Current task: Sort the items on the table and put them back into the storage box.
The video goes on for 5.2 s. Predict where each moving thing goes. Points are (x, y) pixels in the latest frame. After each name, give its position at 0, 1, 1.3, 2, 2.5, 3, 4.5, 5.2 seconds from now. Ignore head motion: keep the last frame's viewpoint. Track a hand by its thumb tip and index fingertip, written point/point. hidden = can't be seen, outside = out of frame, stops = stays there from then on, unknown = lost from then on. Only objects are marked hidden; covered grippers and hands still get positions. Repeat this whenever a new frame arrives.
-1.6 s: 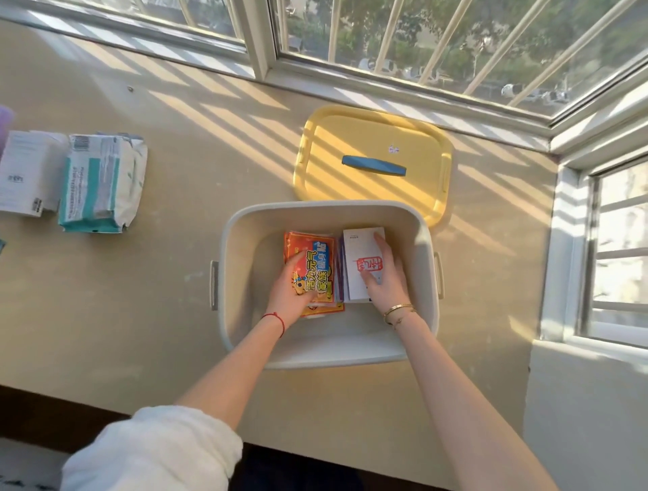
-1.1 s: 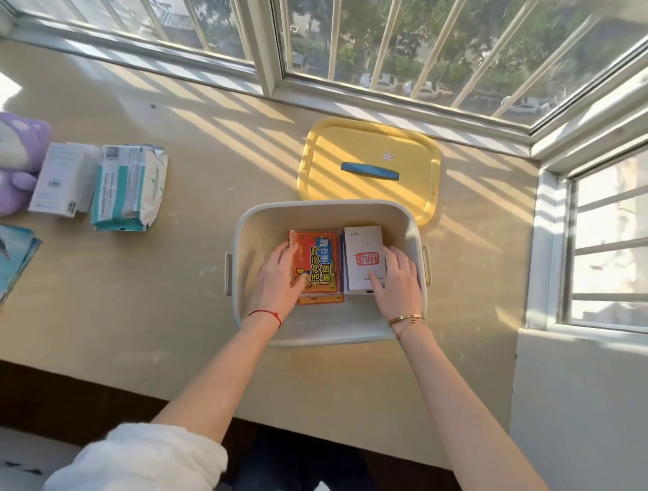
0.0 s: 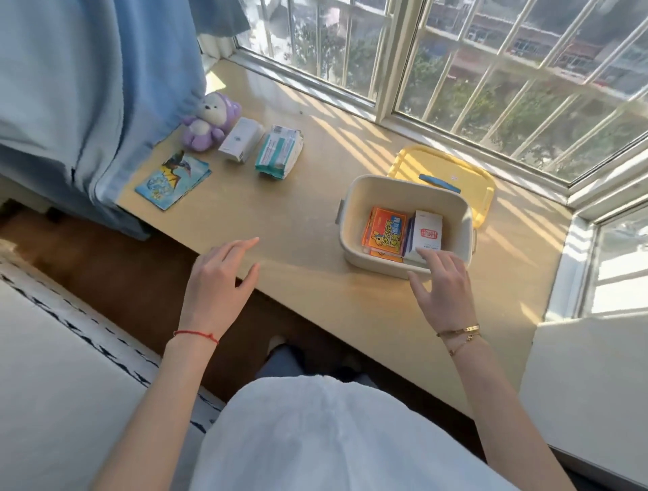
long white boxes with barcode: (242, 139) (242, 139) (242, 139) (242, 139) (242, 136) (234, 132) (226, 154) (219, 148)
left hand: (255, 268)/(253, 240) (10, 182)/(11, 166) (51, 130)/(52, 116) (141, 130)/(144, 118) (174, 171)/(170, 152) (175, 171)/(176, 152) (175, 180)/(175, 155) (165, 170)/(170, 150)
right hand: (412, 276)/(419, 251) (185, 198)/(194, 179) (193, 155)/(204, 137) (216, 130)/(234, 123) (226, 140)/(253, 133) (217, 138)/(245, 124) (207, 156)/(238, 146) (200, 150)/(232, 138)

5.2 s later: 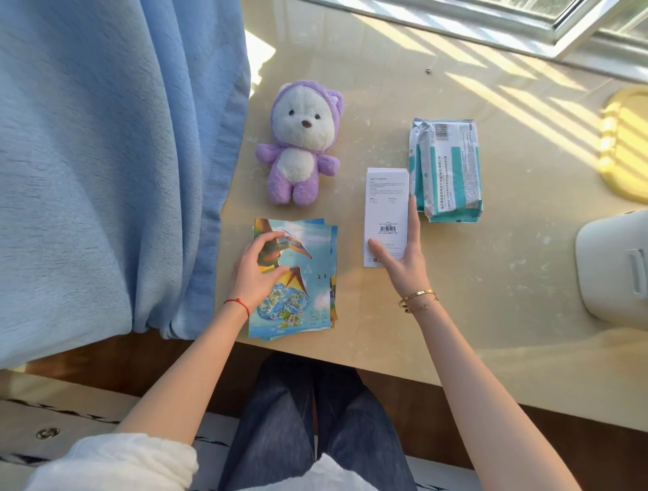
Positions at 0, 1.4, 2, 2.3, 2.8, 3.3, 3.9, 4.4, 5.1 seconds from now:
blue dinosaur booklets: (292, 277) (274, 291) (301, 267) (301, 259) (300, 258) (302, 264) (309, 258) (428, 349) outside
long white boxes with barcode: (387, 217) (482, 321) (415, 245) (404, 240) (396, 240) (397, 246) (448, 282) outside outside
left hand: (289, 271)/(284, 235) (266, 296)/(259, 208) (295, 268)/(280, 206) (297, 259)/(263, 199) (289, 266)/(258, 235) (283, 264)/(266, 251) (296, 268)/(268, 186) (432, 391)/(467, 286) outside
right hand: (369, 238)/(413, 196) (457, 358)/(549, 291) (400, 270)/(450, 229) (392, 262)/(437, 225) (384, 260)/(426, 225) (386, 268)/(429, 230) (428, 310)/(493, 269) outside outside

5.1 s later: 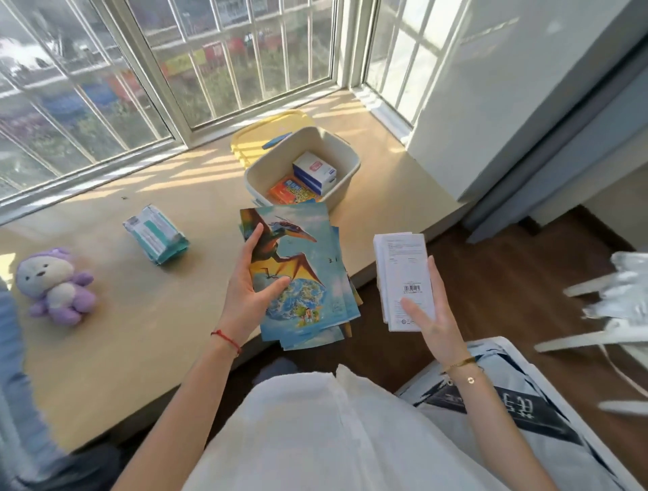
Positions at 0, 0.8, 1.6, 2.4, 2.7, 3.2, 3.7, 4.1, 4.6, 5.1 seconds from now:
blue dinosaur booklets: (298, 273) (288, 166) (289, 192) stops
long white boxes with barcode: (405, 281) (361, 140) (320, 146) (300, 165) (295, 177) stops
left hand: (292, 279)/(265, 229) (288, 155)/(256, 126) (290, 180)/(268, 164) (278, 182)/(267, 174) (275, 191)/(268, 183) (271, 186)/(264, 177) (275, 200)/(263, 189) (272, 268)/(255, 258) (161, 442)/(142, 431) outside
right hand: (402, 299)/(427, 259) (362, 148)/(370, 118) (325, 151)/(322, 129) (301, 169)/(298, 146) (300, 183)/(293, 161) (317, 162)/(311, 151) (344, 147)/(333, 135) (336, 166)/(322, 154) (264, 257)/(249, 243) (186, 292)/(172, 274)

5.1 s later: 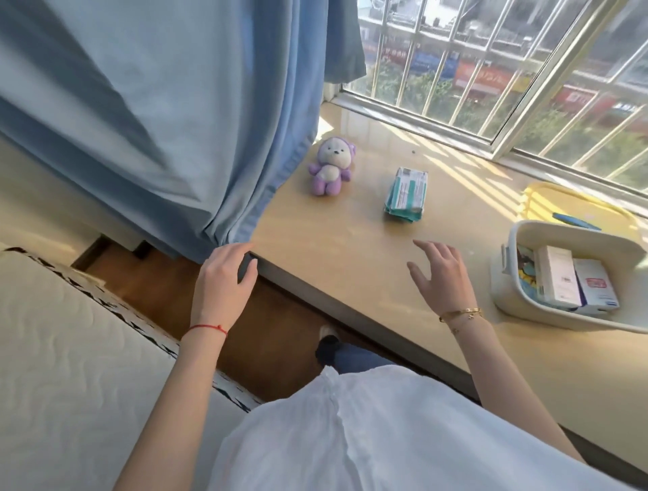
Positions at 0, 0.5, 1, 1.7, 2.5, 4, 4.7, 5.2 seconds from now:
purple plush bear: (332, 166) (332, 166) (332, 166) (330, 164) (339, 152) (581, 303) (590, 259) (553, 269)
teal and white wipes pack: (408, 193) (408, 193) (408, 193) (405, 191) (405, 179) outside outside (610, 286)
left hand: (252, 262)/(253, 246) (284, 165)/(286, 150) (316, 154)/(319, 142) (326, 182)/(324, 157) (328, 165)/(334, 143) (556, 333)/(591, 296) (587, 285)/(594, 253) (553, 296)/(556, 269)
right hand: (412, 265)/(417, 244) (410, 196)/(424, 178) (417, 185)/(430, 177) (398, 190)/(416, 178) (401, 176)/(425, 165) outside outside (611, 287)/(626, 265)

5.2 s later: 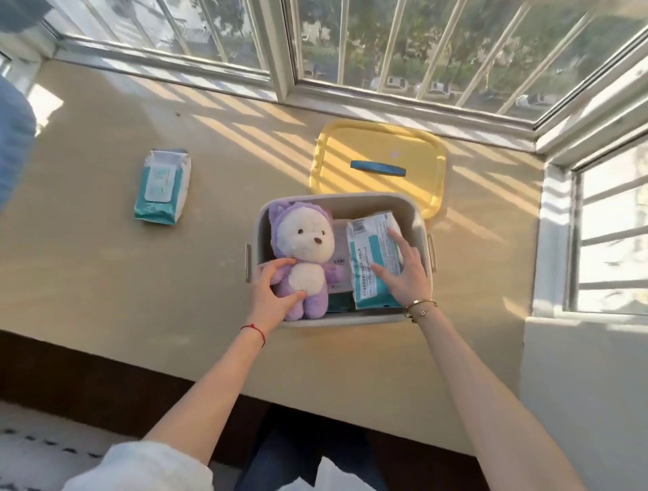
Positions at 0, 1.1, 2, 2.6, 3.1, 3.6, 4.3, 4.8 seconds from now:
teal and white wipes pack: (163, 186) (163, 186) (163, 186) (170, 184) (154, 196) (90, 247) (246, 431) (386, 307)
left hand: (301, 297)/(295, 265) (139, 322)/(136, 292) outside (35, 210)/(37, 195) (0, 207)/(5, 190) outside (48, 378)/(70, 350) (225, 334)/(234, 308)
right hand: (372, 264)/(390, 229) (363, 305)/(369, 274) (128, 211)/(151, 192) (151, 195)/(183, 169) (138, 201)/(150, 173) (57, 263)/(82, 222) (222, 469)/(263, 419) (382, 329)/(402, 284)

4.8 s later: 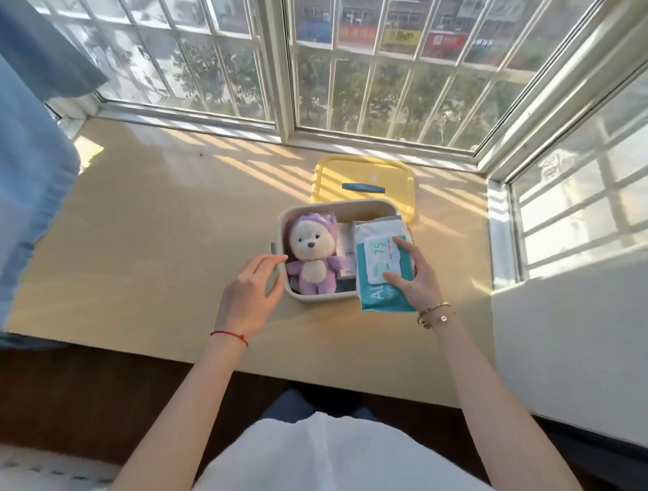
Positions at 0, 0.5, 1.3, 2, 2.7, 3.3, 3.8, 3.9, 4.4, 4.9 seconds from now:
teal and white wipes pack: (384, 263) (371, 250) (374, 256) (374, 256) (374, 256) (374, 256) hidden hidden hidden hidden
yellow lid with blue handle: (363, 187) (363, 187) (363, 187) (362, 192) (356, 171) (360, 157) (343, 241) (343, 248) (342, 250) (343, 255)
left hand: (279, 276)/(283, 260) (290, 245)/(293, 235) (298, 183)/(300, 171) (317, 186)/(312, 178) (309, 171)/(297, 155) (295, 169)/(285, 141) (289, 253)/(274, 232) (291, 260)/(274, 239) (289, 266)/(269, 246) (287, 263)/(271, 248)
right hand: (384, 274)/(394, 242) (374, 259)/(377, 231) (404, 197)/(412, 193) (401, 199)/(415, 196) (402, 186)/(417, 175) (424, 179)/(438, 156) (400, 245)/(412, 237) (400, 254)/(413, 244) (397, 254)/(411, 237) (396, 269)/(415, 255)

